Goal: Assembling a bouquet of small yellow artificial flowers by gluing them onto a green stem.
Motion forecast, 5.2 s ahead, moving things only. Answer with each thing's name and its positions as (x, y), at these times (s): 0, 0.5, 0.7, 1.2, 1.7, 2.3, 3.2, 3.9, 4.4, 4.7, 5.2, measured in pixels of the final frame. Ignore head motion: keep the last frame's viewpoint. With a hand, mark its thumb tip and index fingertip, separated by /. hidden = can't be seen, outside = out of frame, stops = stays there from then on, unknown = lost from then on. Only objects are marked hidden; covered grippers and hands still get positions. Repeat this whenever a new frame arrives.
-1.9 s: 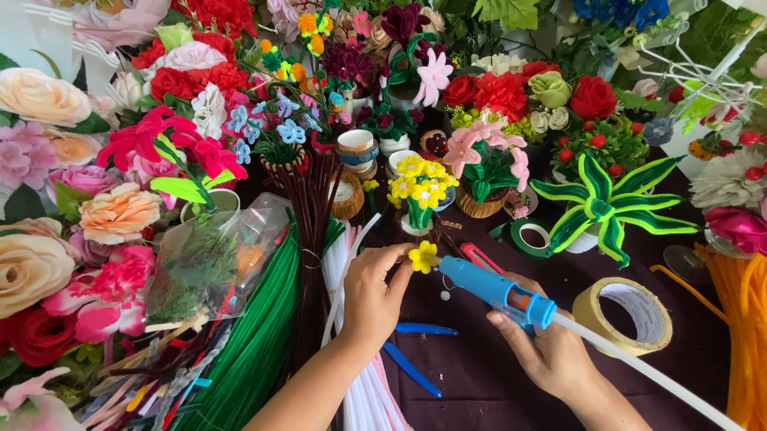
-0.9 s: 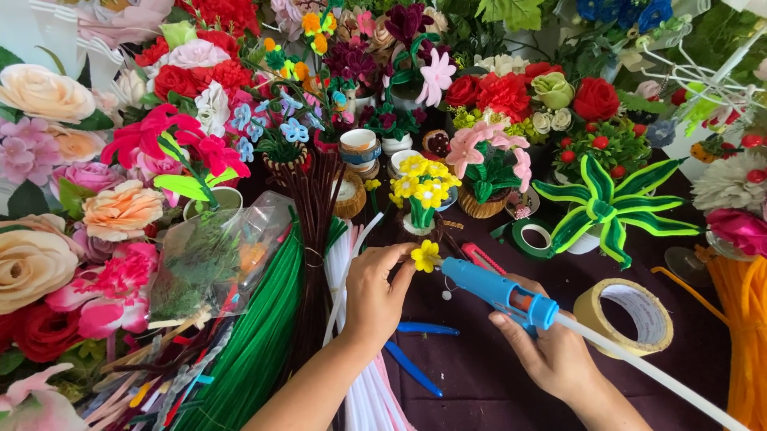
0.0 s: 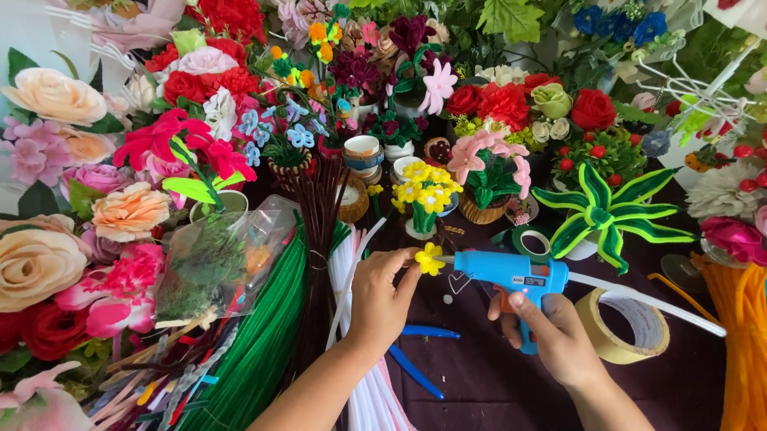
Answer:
blue hot glue gun: (518, 275) (537, 276) (562, 273) (646, 307) (635, 311) stops
single yellow flower with green stem: (429, 259) (428, 256) (431, 256) (417, 243) (416, 243) (425, 250) (430, 257) (431, 259) (430, 258) (429, 258) (435, 254)
small white pearl bead: (447, 298) (447, 298) (447, 298) (447, 298) (447, 298) (441, 283) (430, 256) (431, 257) (431, 258) (431, 258) (437, 256)
left hand: (418, 264)/(423, 252) (417, 264)/(420, 249) (421, 265)/(422, 253) (413, 256)/(413, 245) (411, 256)/(411, 243) (416, 258)/(416, 250) (419, 259)/(423, 255) (419, 261)/(424, 262) (417, 260)/(422, 262) (416, 260)/(423, 260) (408, 250)/(420, 231)
right hand: (516, 293)/(491, 308) (534, 296)/(495, 290) (572, 291)/(540, 312) (643, 306)/(661, 352) (595, 332)/(564, 321) (448, 300)/(448, 296) (447, 248)/(443, 247) (441, 253)/(438, 256) (448, 250)/(445, 248) (444, 250)/(436, 247) (446, 248)/(439, 248)

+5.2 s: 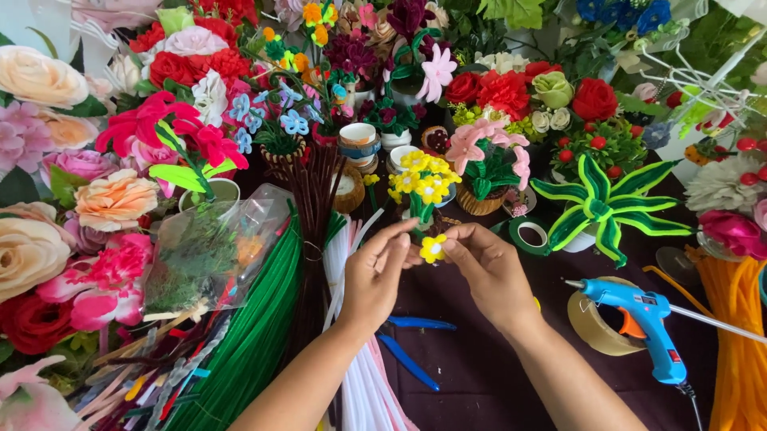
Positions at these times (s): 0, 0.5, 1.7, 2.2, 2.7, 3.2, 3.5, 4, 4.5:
left hand: (406, 243)/(418, 224) (429, 258)/(428, 242) (421, 249)/(425, 238) (430, 258)/(428, 246) (429, 257)/(429, 245) (426, 255)/(426, 243) (427, 254)/(423, 229) (432, 260)/(430, 244) (430, 256)/(429, 240)
right hand: (444, 241)/(437, 241) (437, 245)/(434, 249) (429, 251)/(425, 254) (440, 252)/(434, 261) (442, 254)/(436, 258) (441, 248)/(438, 244) (435, 251)/(434, 257) (443, 251)/(435, 260) (432, 257)/(432, 260)

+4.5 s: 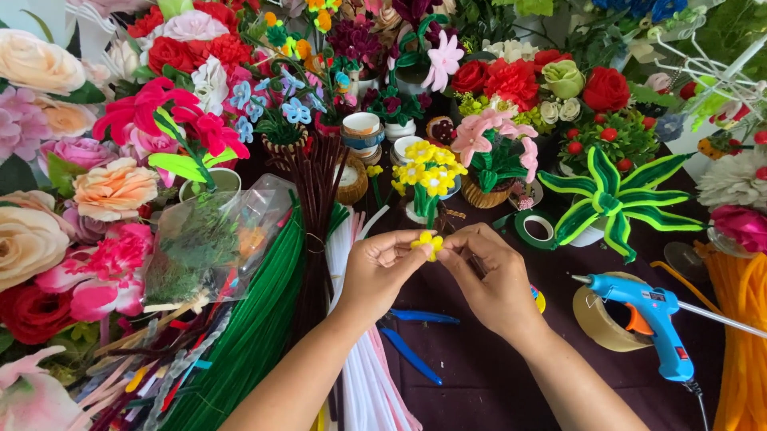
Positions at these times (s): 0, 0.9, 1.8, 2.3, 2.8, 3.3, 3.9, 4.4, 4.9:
single yellow flower with green stem: (427, 244) (428, 241) (431, 258) (449, 261) (401, 212) (398, 212) (512, 195) (469, 215) (453, 239)
yellow flower bouquet in small pot: (428, 174) (428, 174) (428, 174) (428, 174) (428, 174) (428, 174) (428, 174) (428, 178) (415, 204)
left hand: (435, 250)/(434, 234) (432, 247)/(431, 231) (420, 258)/(440, 238) (440, 260)/(443, 254) (412, 232)/(416, 226) (409, 227)/(416, 226) (424, 239)/(399, 200) (435, 232)/(410, 198) (426, 248)/(412, 198)
right hand: (437, 250)/(437, 254) (441, 248)/(434, 257) (432, 262)/(428, 243) (446, 270)/(438, 250) (426, 261)/(415, 240) (419, 261)/(413, 253) (472, 220)/(473, 218) (452, 245)/(458, 239) (469, 242)/(466, 231)

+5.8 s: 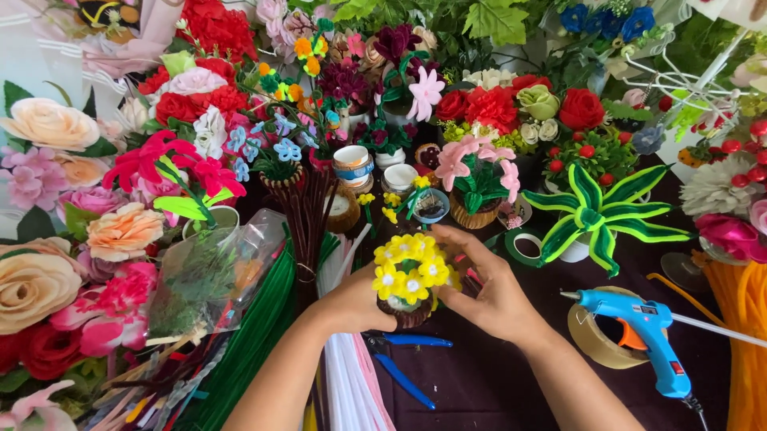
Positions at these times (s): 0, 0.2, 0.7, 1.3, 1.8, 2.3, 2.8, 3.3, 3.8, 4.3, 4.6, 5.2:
left hand: (392, 324)/(405, 272) (410, 312)/(415, 262) (418, 301)/(420, 265) (414, 293)/(410, 247) (408, 294)/(398, 225) (427, 299)/(398, 229) (418, 309)/(421, 242) (420, 311)/(414, 267) (414, 306)/(409, 260) (412, 307)/(403, 248) (415, 317)/(411, 264) (399, 300)/(404, 259)
right hand: (436, 286)/(433, 227) (433, 285)/(423, 246) (433, 293)/(417, 243) (419, 296)/(430, 230) (442, 299)/(448, 237) (437, 303)/(436, 235) (427, 317)/(422, 245) (438, 294)/(427, 237) (451, 260)/(445, 241) (435, 283)/(430, 261) (430, 287)/(430, 262) (447, 269)/(430, 252)

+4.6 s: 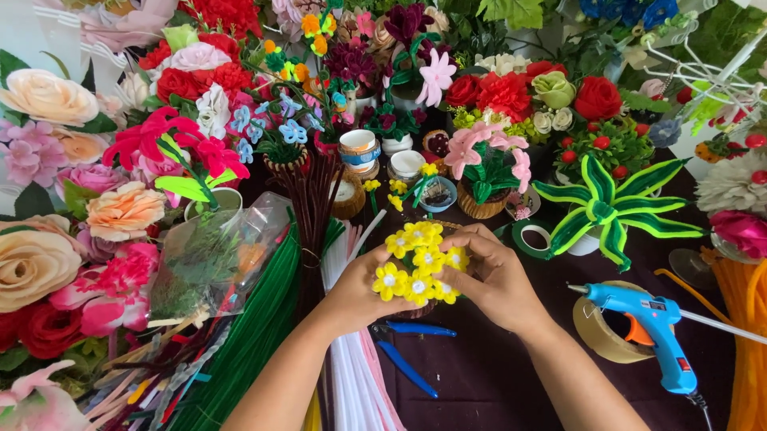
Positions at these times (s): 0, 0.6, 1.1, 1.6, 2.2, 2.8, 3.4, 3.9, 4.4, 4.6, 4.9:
single yellow flower with green stem: hidden hidden hidden hidden hidden hidden (441, 271) (464, 225) (454, 238) (447, 249) (442, 259)
yellow flower bouquet in small pot: (418, 267) (422, 261) (419, 256) (419, 256) (414, 251) (410, 245) (406, 253) (389, 240) (406, 247) stops
left hand: (421, 306)/(418, 252) (405, 288)/(411, 247) (408, 279)/(414, 243) (416, 271)/(406, 255) (417, 266)/(419, 261) (416, 258)/(410, 260) (409, 274)/(406, 260) (400, 255)/(396, 243) (412, 264)/(407, 249) stops
right hand: (438, 276)/(439, 250) (456, 258)/(439, 240) (429, 277)/(437, 262) (431, 284)/(428, 268) (435, 285)/(427, 253) (434, 299)/(434, 269) (455, 276)/(451, 257) (466, 249)/(464, 245) (450, 266)/(447, 261) (434, 277)/(438, 268) (429, 280)/(437, 275)

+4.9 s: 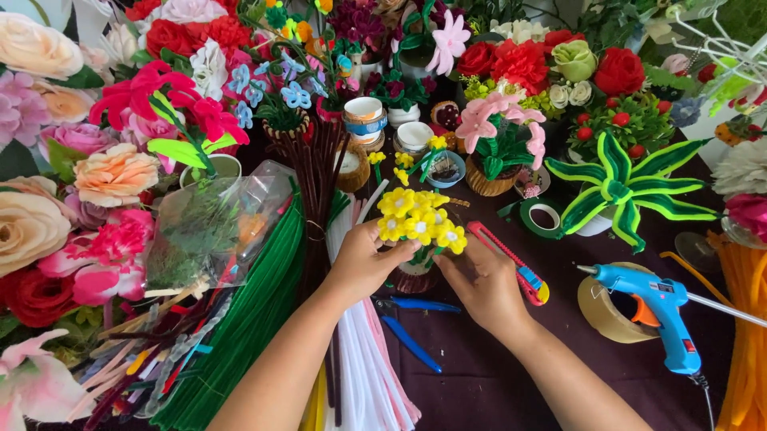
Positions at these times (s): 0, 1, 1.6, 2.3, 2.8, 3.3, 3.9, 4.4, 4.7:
single yellow flower with green stem: (451, 237) (431, 250) stops
right hand: (436, 259)/(445, 254) (429, 266)/(433, 263) (428, 265)/(439, 263) (428, 266)/(438, 262) (432, 269)/(441, 265) (429, 267)/(433, 261) stops

